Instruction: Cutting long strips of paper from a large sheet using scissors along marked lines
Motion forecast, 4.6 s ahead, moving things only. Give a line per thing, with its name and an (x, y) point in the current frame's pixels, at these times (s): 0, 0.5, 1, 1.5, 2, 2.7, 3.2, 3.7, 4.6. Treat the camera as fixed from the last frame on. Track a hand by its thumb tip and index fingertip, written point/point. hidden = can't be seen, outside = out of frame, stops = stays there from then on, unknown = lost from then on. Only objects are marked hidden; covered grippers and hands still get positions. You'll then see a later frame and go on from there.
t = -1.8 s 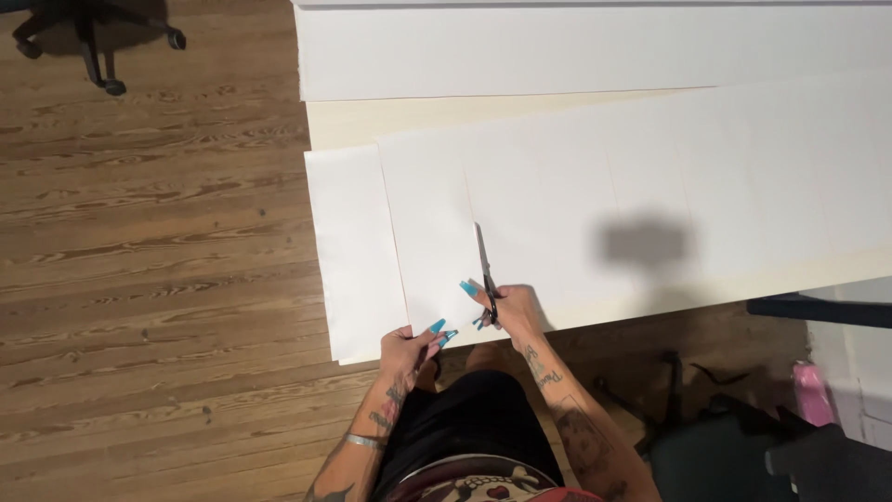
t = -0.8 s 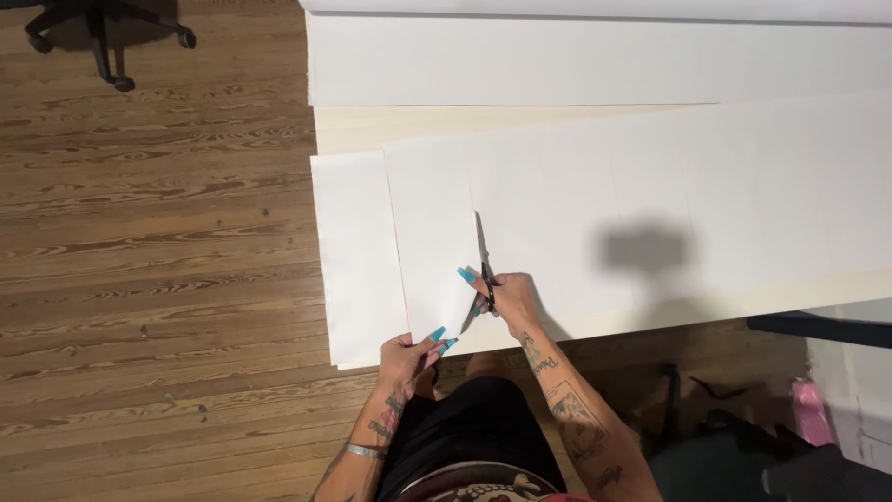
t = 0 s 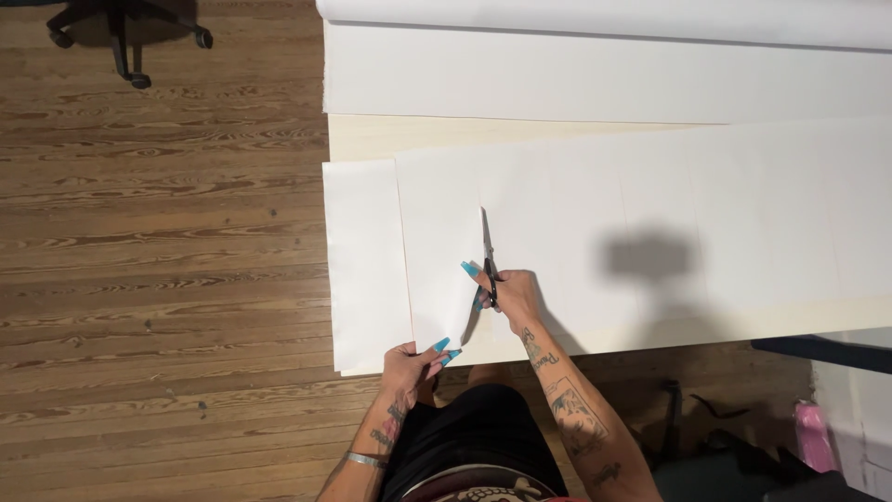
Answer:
black-handled scissors: (489, 261) (488, 251) (487, 236) (484, 225) (482, 210) (479, 190) (477, 180) (578, 258) (608, 364)
left hand: (445, 348)/(437, 347) (446, 346)/(438, 345) (442, 343)/(439, 347) (442, 343)/(440, 346) (443, 342)/(441, 345) (442, 341)/(439, 342) (442, 340)/(437, 345) (439, 340)/(436, 353) (534, 356)/(530, 363)
right hand: (468, 269)/(480, 291) (466, 258)/(480, 280) (462, 241)/(475, 263) (459, 230)/(473, 254) (457, 217)/(472, 241) (454, 196)/(469, 221) (453, 184)/(470, 210) (559, 270)/(559, 289) (601, 386)/(603, 404)

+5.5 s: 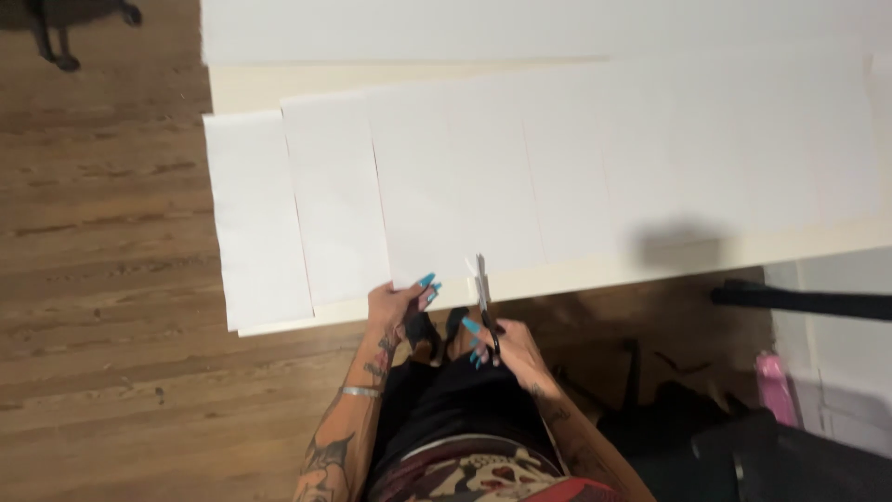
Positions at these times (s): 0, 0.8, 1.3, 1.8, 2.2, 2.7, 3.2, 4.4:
black-handled scissors: (485, 308) (478, 307) (476, 309) (476, 309) (476, 307) (474, 309) (475, 302) (470, 274)
right hand: (465, 325)/(477, 347) (458, 325)/(471, 347) (457, 325)/(470, 346) (456, 324)/(470, 344) (458, 324)/(473, 345) (455, 323)/(469, 344) (459, 316)/(469, 338) (452, 291)/(465, 314)

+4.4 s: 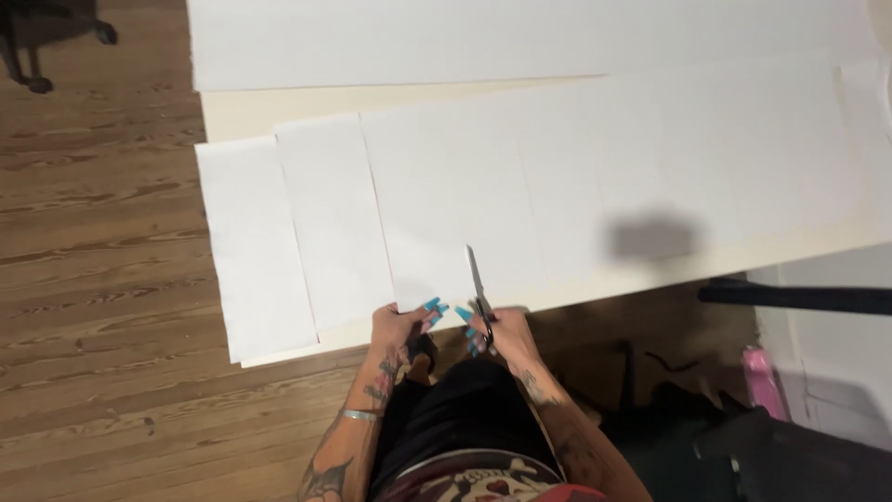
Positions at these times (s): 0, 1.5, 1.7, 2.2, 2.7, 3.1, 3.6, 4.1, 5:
black-handled scissors: (481, 298) (476, 273) (474, 268) (473, 256) (469, 242) (469, 238) (467, 229) (467, 217) (460, 202)
large white paper sheet with marked lines: (624, 174) (626, 183) (625, 183) (628, 182) (657, 175) stops
right hand: (464, 316)/(477, 338) (454, 287)/(470, 306) (453, 281)/(469, 298) (451, 271)/(467, 291) (448, 254)/(463, 276) (446, 248)/(463, 268) (445, 245)/(462, 262) (445, 232)/(458, 251) (439, 215)/(452, 234)

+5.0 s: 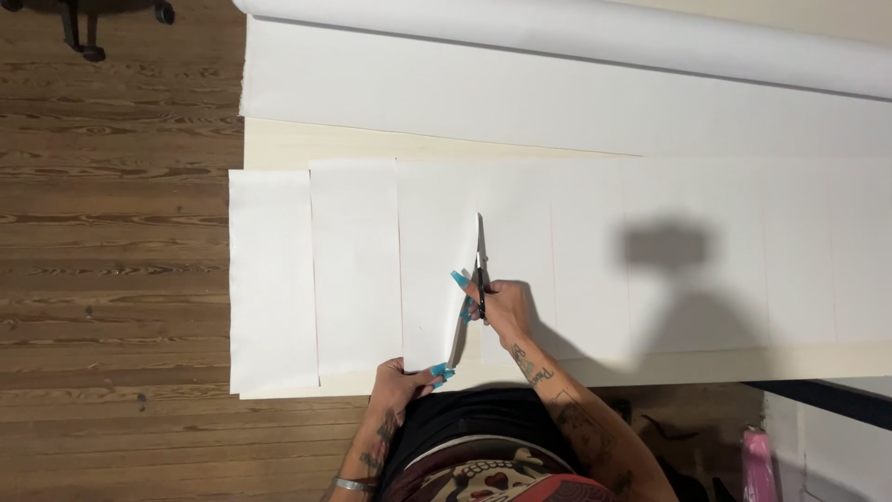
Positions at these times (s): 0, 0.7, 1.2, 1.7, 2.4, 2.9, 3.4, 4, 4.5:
black-handled scissors: (482, 268) (480, 252) (477, 244) (476, 227) (477, 213) (534, 226) (593, 358) (589, 417) (664, 345)
white paper strip: (357, 265) (357, 265) (357, 265) (357, 265) (357, 265) (357, 265) (357, 265) (398, 260) (413, 246)
white paper strip: (435, 262) (433, 264) (429, 263) (430, 259) (429, 262) (436, 265) (437, 280) (437, 280) (576, 345)
left hand: (439, 367)/(431, 373) (438, 367)/(433, 371) (438, 367)/(435, 367) (440, 372)/(432, 375) (434, 368)/(425, 373) (437, 371)/(421, 379) (287, 336)/(219, 326) (426, 325)/(365, 283) (526, 431)/(541, 405)
right hand: (458, 279)/(469, 299) (453, 260)/(464, 283) (449, 249)/(463, 273) (451, 238)/(464, 262) (450, 220)/(465, 244) (514, 236)/(516, 253) (562, 377)/(563, 372) (560, 437)/(563, 439) (636, 370)/(633, 380)

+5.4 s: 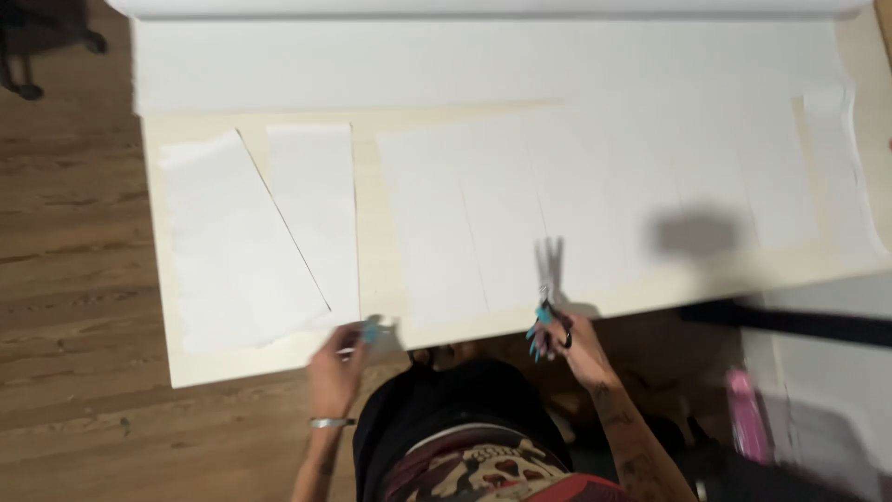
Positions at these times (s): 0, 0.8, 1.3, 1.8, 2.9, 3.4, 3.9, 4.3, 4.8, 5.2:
black-handled scissors: (548, 296) (521, 353) (515, 352) (502, 341) (501, 342) (500, 333) (499, 324) (499, 316) (496, 310) (494, 305)
large white paper sheet with marked lines: (606, 209) (606, 209) (606, 186) (605, 177) (608, 186) (606, 185) stops
left hand: (366, 339)/(360, 326) (428, 308)/(436, 326) (435, 322)/(423, 320) stops
right hand: (537, 314)/(537, 333) (516, 368)/(524, 385) (505, 371)/(514, 388) (489, 361)/(500, 376) (486, 361)/(501, 378) (482, 350)/(499, 370) (483, 343)/(497, 362) (480, 336)/(495, 355) (477, 328)/(493, 346) (473, 321)/(490, 341)

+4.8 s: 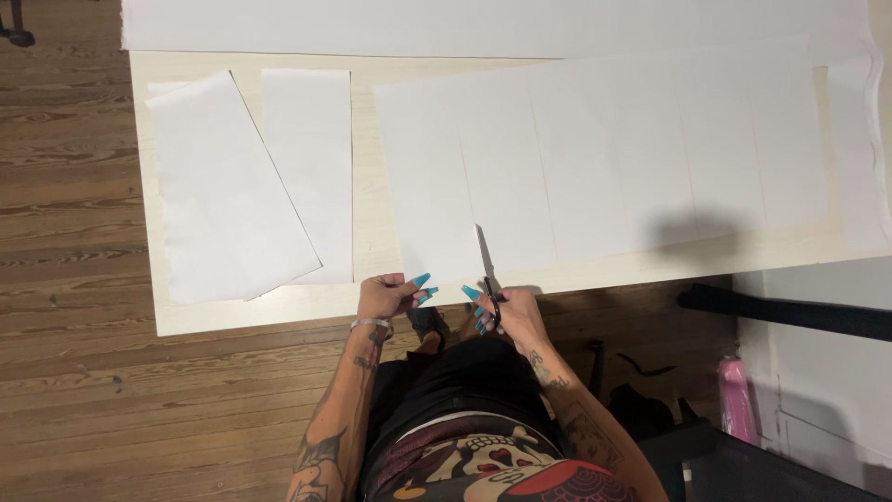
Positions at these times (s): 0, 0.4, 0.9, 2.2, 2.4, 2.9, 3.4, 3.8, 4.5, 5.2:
black-handled scissors: (489, 275) (488, 269) (487, 261) (479, 234) (475, 237) (477, 243) stops
large white paper sheet with marked lines: (609, 159) (605, 158) (606, 161) (605, 160) (608, 166) (618, 177) (617, 173) (616, 170) (618, 174) (622, 165)
right hand: (468, 292)/(484, 312) (465, 284)/(481, 307) (464, 277)/(480, 296) (454, 249)/(472, 270) (454, 249)/(473, 271) (457, 254)/(467, 264) (456, 257)/(466, 265) (458, 259)/(465, 268) (458, 258)/(467, 273) (455, 251)/(475, 281)

